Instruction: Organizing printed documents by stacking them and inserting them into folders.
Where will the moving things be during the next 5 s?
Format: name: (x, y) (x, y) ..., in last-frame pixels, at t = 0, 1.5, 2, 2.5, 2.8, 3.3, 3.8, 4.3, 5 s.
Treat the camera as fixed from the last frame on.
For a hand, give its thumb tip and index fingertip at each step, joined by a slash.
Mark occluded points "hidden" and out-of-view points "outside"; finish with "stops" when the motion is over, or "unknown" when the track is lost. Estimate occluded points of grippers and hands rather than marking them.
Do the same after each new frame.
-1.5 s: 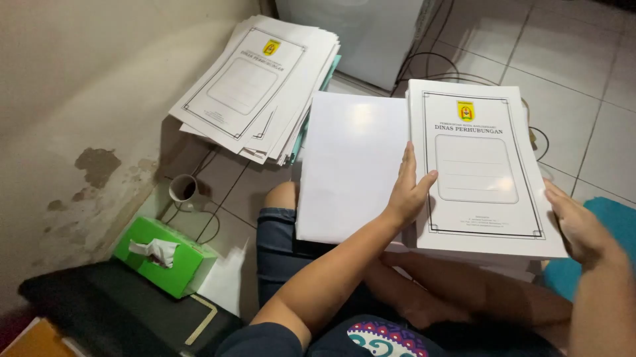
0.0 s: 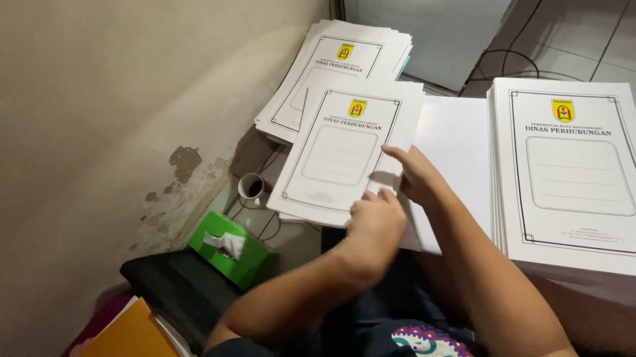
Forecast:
second bunch of white Dinas Perhubungan folders: (343, 151) (448, 157) (451, 162) (570, 126) (608, 154) (572, 169) (571, 171) (571, 166) (571, 166)
third bunch of white Dinas Perhubungan folders: (323, 71) (323, 71) (323, 71) (323, 71) (323, 71) (323, 71) (323, 71) (323, 71) (314, 91)
left hand: (380, 210)/(384, 193) (388, 174)/(383, 168) (389, 185)/(385, 170) (504, 169)/(482, 146) (559, 181)/(525, 174) (520, 181)/(492, 149) (536, 182)/(493, 163) (484, 171)/(471, 147) (330, 153)/(328, 141)
right hand: (386, 148)/(379, 148) (503, 186)/(524, 159) (501, 186)/(510, 196) outside outside outside outside outside (377, 146)/(368, 147)

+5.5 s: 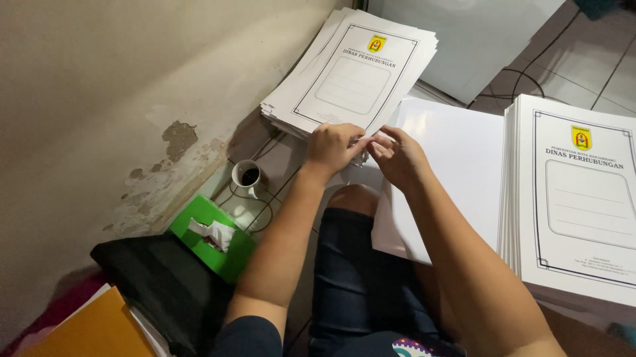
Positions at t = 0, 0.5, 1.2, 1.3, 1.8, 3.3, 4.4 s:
third bunch of white Dinas Perhubungan folders: (356, 81) (357, 82) (363, 87) (362, 89) (359, 120) (365, 85) (497, 185)
left hand: (369, 143)/(365, 135) (351, 132)/(346, 111) (371, 153)/(363, 163) (371, 159)/(364, 169) (331, 168)/(323, 164) (293, 130)/(293, 120) (434, 202)/(410, 148)
right hand: (385, 130)/(379, 129) (368, 111)/(363, 116) (373, 113)/(388, 109) (370, 126)/(392, 121) (383, 165)/(397, 152) (376, 124)/(403, 118) (548, 224)/(572, 204)

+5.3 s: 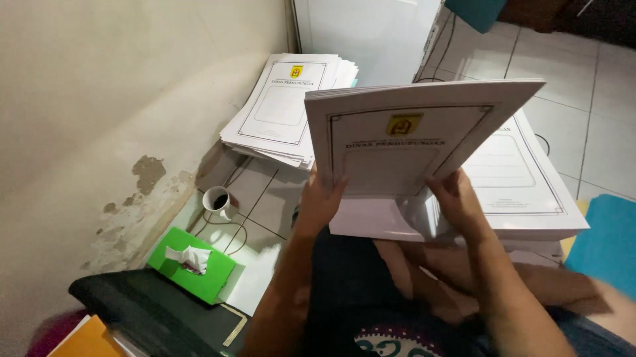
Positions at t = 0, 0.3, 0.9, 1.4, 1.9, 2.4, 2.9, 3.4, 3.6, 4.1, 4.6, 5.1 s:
third bunch of white Dinas Perhubungan folders: (397, 149) (432, 132) (513, 155) (492, 158) (492, 158) (492, 158) (492, 158) (492, 158) (492, 158) (492, 158) hidden hidden
white Dinas Perhubungan folder with yellow crest: (280, 103) (280, 103) (280, 103) (280, 103) (280, 103) (281, 100) (283, 99) (346, 123) (366, 118) (387, 122) (488, 157) (488, 158)
white letterhead folder with round emblem: hidden hidden hidden hidden hidden hidden hidden (275, 98) (283, 104) (296, 104) stops
left hand: (346, 175)/(330, 157) (384, 167)/(366, 147) (464, 165)/(432, 152) (465, 170)/(432, 150) (362, 147)/(365, 140) (296, 145)/(290, 147) (271, 130)/(272, 138) (291, 133)/(281, 123) (305, 163)/(288, 141) (324, 156)/(321, 137) (486, 221)/(456, 170) (452, 222)/(435, 156)
right hand: (427, 176)/(431, 159) (494, 173)/(505, 151) (572, 161)/(562, 146) (552, 161)/(536, 141) (557, 140)/(563, 113) (329, 187)/(324, 180) (324, 164)/(316, 162) (357, 156)/(371, 136) (372, 158)/(383, 141) (429, 172)/(440, 143) (563, 180)/(557, 156) (566, 179)/(602, 150)

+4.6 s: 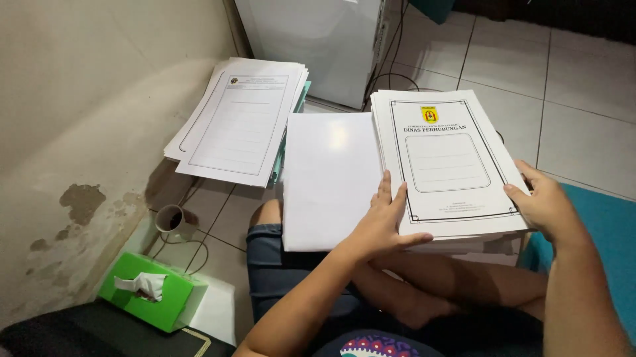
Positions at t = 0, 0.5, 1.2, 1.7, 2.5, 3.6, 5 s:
white letterhead folder with round emblem: (238, 121) (238, 121) (227, 108) (230, 109) (210, 94) (206, 96) (212, 101)
bunch of white Dinas Sosial folders: hidden hidden hidden hidden (220, 132) (232, 123) (234, 118)
left hand: (431, 238)/(404, 183) (398, 241)/(379, 172) (225, 163)/(234, 149) (228, 163)/(240, 150) (186, 131)/(186, 126) (178, 141)/(179, 139) (182, 148)/(184, 146)
right hand: (508, 188)/(503, 163) (510, 189)/(543, 157) (283, 183)/(279, 184) (272, 163)/(265, 165) (262, 135)/(265, 137) (254, 140)/(262, 134) (251, 131)/(268, 123)

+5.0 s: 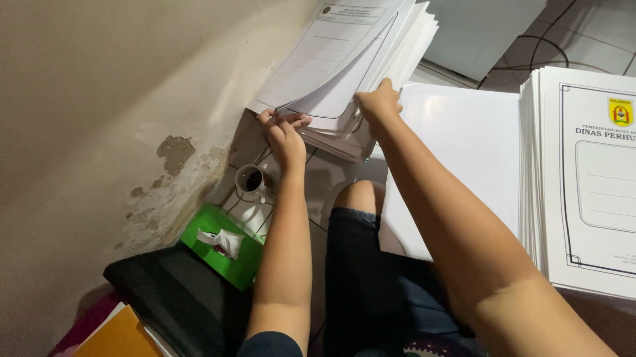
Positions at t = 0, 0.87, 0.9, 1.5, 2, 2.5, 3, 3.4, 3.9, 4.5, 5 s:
white letterhead folder with round emblem: (318, 58) (319, 57) (318, 57) (320, 55) (315, 56) (309, 56) (299, 61) (307, 56) (288, 64) (307, 55) (296, 67)
bunch of white Dinas Sosial folders: (343, 84) (344, 84) (344, 85) (343, 81) (341, 79) (335, 77) (326, 70) (338, 74) (325, 64) (371, 64) (437, 46)
left hand: (277, 113)/(278, 111) (278, 116)/(279, 114) (278, 115)/(279, 113) (276, 116)/(279, 113) (278, 116)/(279, 113) (278, 116)/(279, 112) (275, 119)/(284, 119) (276, 121)/(281, 118) (274, 119)/(285, 123) (265, 116)/(267, 116) (310, 94)/(312, 94)
right hand: (353, 100)/(375, 91) (349, 114)/(369, 99) (351, 114)/(368, 99) (337, 107)/(364, 85) (349, 97)/(360, 87) (351, 91)/(355, 85) (340, 94)/(365, 45) (349, 102)/(361, 94) (335, 98)/(332, 89) (403, 97)/(401, 83) (469, 84)/(485, 74)

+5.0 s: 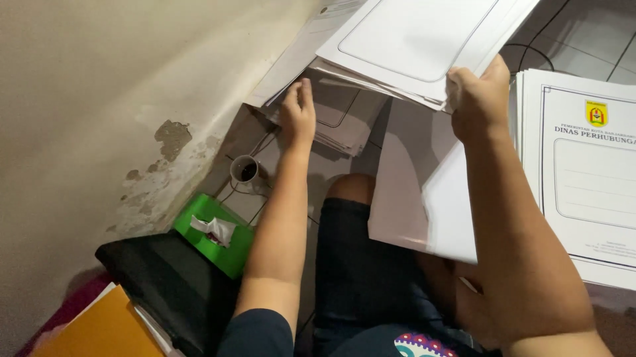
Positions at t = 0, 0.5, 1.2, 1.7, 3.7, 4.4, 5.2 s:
white letterhead folder with round emblem: (293, 55) (273, 74) stops
bunch of white Dinas Sosial folders: (422, 35) (397, 24) (401, 18) (400, 21) (424, 23) (433, 23) (422, 178)
white company folders with black triangular logo: (338, 104) (338, 104) (323, 68) (320, 74) (319, 74) (319, 66) (419, 301)
left hand: (306, 82)/(308, 84) (353, 140)/(333, 113) (309, 98)/(312, 96) (360, 148)/(334, 133) (333, 137)/(330, 128) (326, 99)/(332, 98) (435, 326)/(444, 307)
right hand: (453, 76)/(468, 66) (445, 54)/(467, 46) (459, 22)/(480, 19) (454, 26)/(467, 19) (457, 26)/(468, 8) (462, 30)/(478, 14) (487, 224)/(489, 220)

